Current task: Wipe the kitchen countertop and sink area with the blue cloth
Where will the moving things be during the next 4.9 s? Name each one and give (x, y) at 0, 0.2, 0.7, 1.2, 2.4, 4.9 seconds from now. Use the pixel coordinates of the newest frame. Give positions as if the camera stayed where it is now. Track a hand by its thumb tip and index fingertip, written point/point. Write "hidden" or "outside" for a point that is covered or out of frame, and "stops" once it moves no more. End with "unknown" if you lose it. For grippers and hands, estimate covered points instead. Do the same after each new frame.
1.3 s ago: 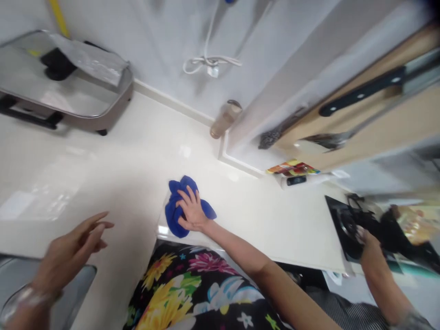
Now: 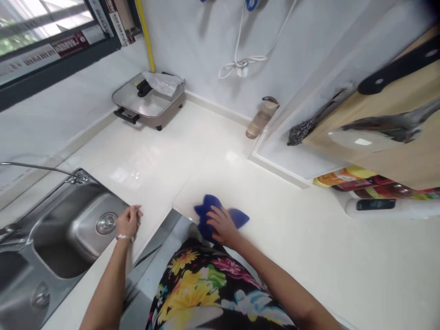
blue cloth: (217, 218) (249, 238) (210, 215) (163, 189) (148, 208) (105, 146)
left hand: (133, 207)/(139, 207) (108, 267)/(112, 263) (93, 285)/(97, 279) (100, 287)/(106, 281) outside/(65, 318) unknown
right hand: (214, 233)/(206, 225) (246, 253)/(236, 245) (203, 228)/(198, 219) (159, 199)/(155, 192) (149, 216)/(141, 212) (97, 147)/(101, 142)

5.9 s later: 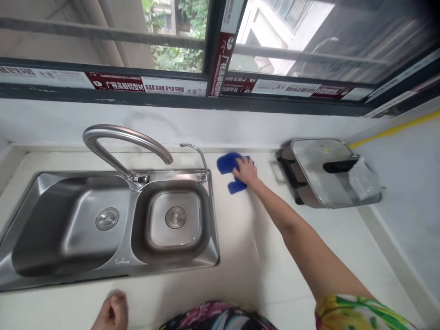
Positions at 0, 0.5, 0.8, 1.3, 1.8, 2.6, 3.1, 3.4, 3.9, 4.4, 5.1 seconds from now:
blue cloth: (234, 170) (229, 218) (226, 228) (214, 182) (216, 198) (239, 247) (219, 179) (218, 175) (225, 211) (242, 267) (138, 305)
left hand: (116, 296)/(116, 294) (118, 294)/(121, 292) (119, 295)/(121, 293) (117, 297)/(120, 294) (118, 297)/(120, 292) (121, 295)/(123, 291) (118, 297)/(120, 295) (116, 297)/(118, 295) (116, 299)/(120, 295) (121, 303)/(127, 293) outside
right hand: (234, 169)/(236, 160) (228, 221)/(228, 209) (223, 230)/(220, 217) (208, 187)/(209, 177) (209, 206)/(211, 197) (236, 251)/(232, 239) (215, 184)/(211, 173) (211, 182)/(207, 174) (219, 222)/(212, 214) (240, 283)/(232, 264) outside/(124, 312)

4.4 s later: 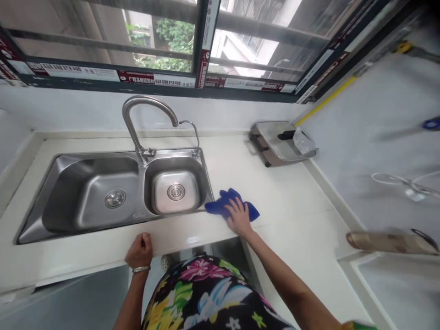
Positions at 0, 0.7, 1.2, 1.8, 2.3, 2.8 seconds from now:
blue cloth: (231, 207) (157, 237) (194, 223) (281, 233) (246, 194) (235, 206)
left hand: (144, 235)/(146, 235) (113, 259)/(123, 257) (138, 238)/(145, 239) (139, 231)/(143, 230) (143, 230)/(143, 230) (144, 230)/(144, 228)
right hand: (230, 218)/(224, 207) (152, 260)/(147, 242) (192, 236)/(190, 223) (271, 233)/(277, 227) (235, 197)/(242, 189) (229, 215)/(230, 204)

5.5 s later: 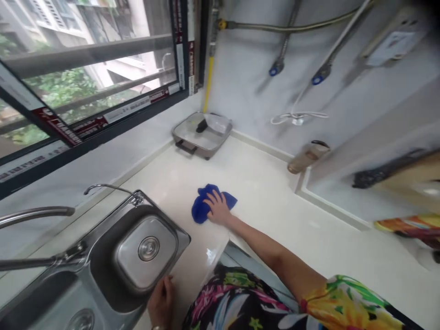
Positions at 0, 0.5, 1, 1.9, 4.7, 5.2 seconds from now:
blue cloth: (211, 203) (271, 237) (280, 237) (258, 227) (231, 148) (224, 163)
left hand: (168, 282)/(170, 279) (206, 248)/(209, 252) (207, 246)/(210, 248) (205, 242)/(204, 243) unknown
right hand: (210, 212)/(204, 201) (268, 249)/(263, 231) (270, 243)/(275, 228) (252, 237)/(251, 223) (219, 150)/(221, 144) (214, 169)/(215, 160)

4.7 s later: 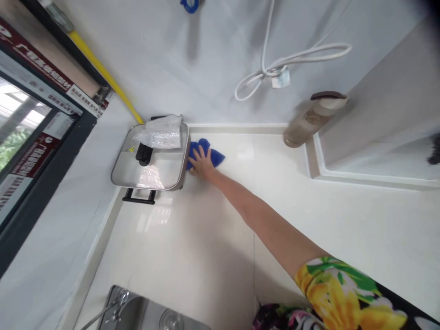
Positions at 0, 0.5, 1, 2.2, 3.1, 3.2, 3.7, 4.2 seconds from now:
blue cloth: (203, 155) (203, 187) (217, 247) (247, 281) (258, 301) (257, 303) (257, 291) (245, 263)
right hand: (189, 168)/(188, 156) (195, 203)/(191, 188) (219, 273)/(205, 252) (254, 259)/(250, 251) outside outside (292, 286)/(285, 270) (253, 281)/(241, 262)

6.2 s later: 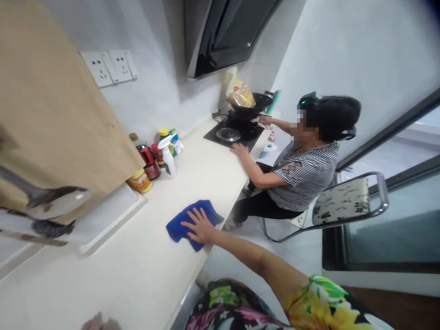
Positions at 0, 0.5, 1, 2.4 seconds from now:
blue cloth: (193, 223) (215, 191) (199, 177) (140, 281)
right hand: (187, 236)/(181, 224) (205, 196)/(204, 185) (188, 180)/(190, 171) (133, 311)/(119, 293)

